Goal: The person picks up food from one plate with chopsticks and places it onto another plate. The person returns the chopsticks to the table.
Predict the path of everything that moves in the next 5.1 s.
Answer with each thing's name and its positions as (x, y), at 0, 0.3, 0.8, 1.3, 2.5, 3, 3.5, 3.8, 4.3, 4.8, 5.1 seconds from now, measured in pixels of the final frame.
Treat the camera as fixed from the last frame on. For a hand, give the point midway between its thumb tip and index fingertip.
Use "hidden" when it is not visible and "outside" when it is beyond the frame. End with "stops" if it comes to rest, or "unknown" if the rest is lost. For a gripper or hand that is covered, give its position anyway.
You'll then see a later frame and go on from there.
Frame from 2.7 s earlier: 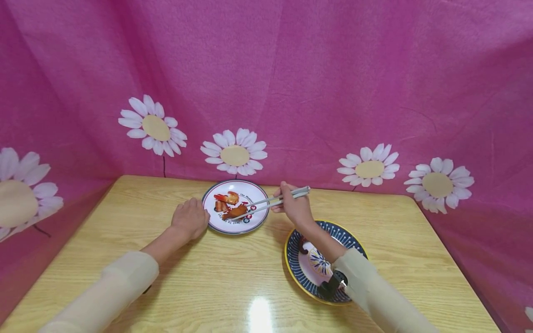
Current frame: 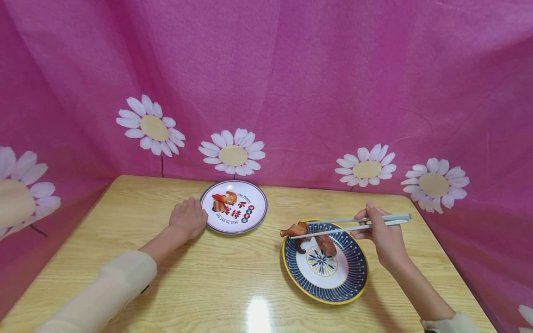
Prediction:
pair of pale chopsticks: (351, 225) (353, 231) (354, 237) (356, 241) (362, 243) (362, 239) (350, 229) (338, 223) (326, 215) (311, 207) (298, 204)
brown chicken drumstick: (297, 229) (299, 237) (301, 245) (306, 252) stops
right hand: (360, 209) (363, 214) (361, 220) (364, 223) (367, 225) (367, 221) (356, 212) (346, 206) (331, 200) (316, 194) (306, 190)

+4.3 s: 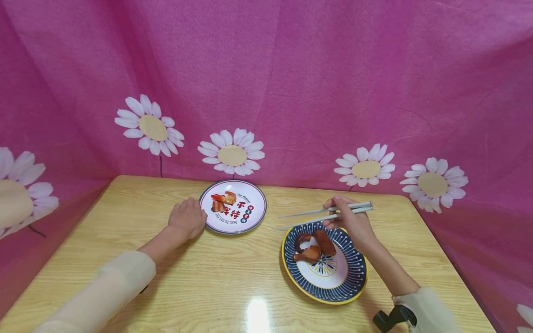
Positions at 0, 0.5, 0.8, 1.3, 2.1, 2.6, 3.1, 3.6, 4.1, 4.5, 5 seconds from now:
pair of pale chopsticks: (326, 215) (310, 207) (298, 204) (288, 196) (275, 187) (265, 187) (260, 188) (257, 187) stops
right hand: (330, 200) (315, 194) (306, 190) (296, 181) (282, 174) (273, 174) (266, 175) (262, 177) stops

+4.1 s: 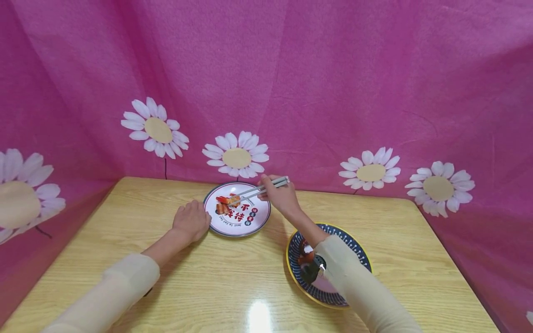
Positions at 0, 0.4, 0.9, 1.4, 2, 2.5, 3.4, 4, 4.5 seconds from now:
pair of pale chopsticks: (260, 190) (258, 188) (258, 189) (265, 187) (274, 183) (291, 185) (314, 193) (326, 202) (339, 206)
orange shrimp with red tail: (231, 200) (232, 200) (235, 203) (237, 202) (241, 196) (254, 199) (272, 205) (285, 213) (296, 217)
right hand: (264, 179) (262, 177) (264, 176) (271, 175) (281, 170) (298, 171) (321, 179) (334, 185) (344, 189)

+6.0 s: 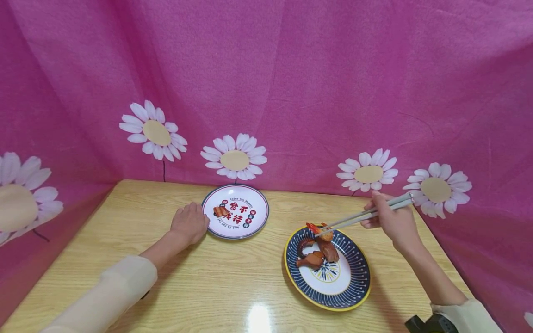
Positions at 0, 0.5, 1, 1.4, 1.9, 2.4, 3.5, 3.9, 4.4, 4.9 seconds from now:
pair of pale chopsticks: (366, 215) (377, 218) (383, 221) (385, 223) (386, 229) (383, 234) (376, 238) (376, 238) (378, 236) (378, 225)
orange shrimp with red tail: (322, 231) (335, 237) (343, 243) (346, 246) (350, 255) (350, 265) (343, 270) stops
right hand: (368, 198) (378, 202) (383, 205) (385, 206) (386, 210) (382, 214) (371, 218) (370, 219) (372, 218) (373, 209)

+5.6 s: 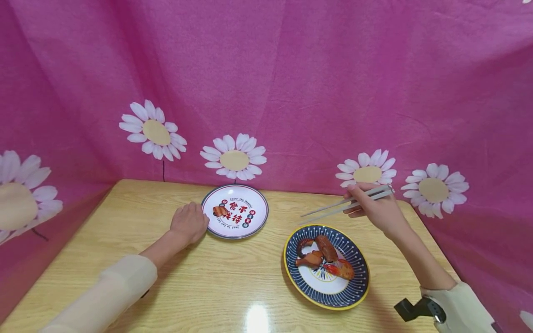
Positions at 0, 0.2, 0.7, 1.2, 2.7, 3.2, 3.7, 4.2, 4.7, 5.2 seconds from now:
pair of pale chopsticks: (347, 203) (337, 200) (317, 192) (296, 188) (257, 188) (246, 187) (242, 189) (244, 187) (247, 186) (251, 186)
right hand: (345, 190) (338, 187) (316, 181) (298, 177) (257, 179) (246, 177) (243, 180) (246, 177) (248, 174) (253, 173)

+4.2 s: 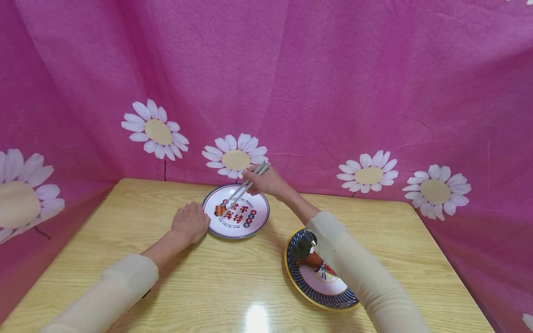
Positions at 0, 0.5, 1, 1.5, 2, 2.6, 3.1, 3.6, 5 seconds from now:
pair of pale chopsticks: (246, 187) (248, 186) (252, 186) (266, 186) (280, 189) (296, 197) (309, 203) (321, 213) (328, 232)
striped pork belly piece: (221, 210) (223, 212) (226, 215) (238, 216) (250, 220) (265, 233) (279, 241) (294, 258) (312, 278)
right hand: (248, 177) (250, 174) (254, 173) (268, 173) (281, 175) (295, 182) (308, 187) (317, 196) (322, 211)

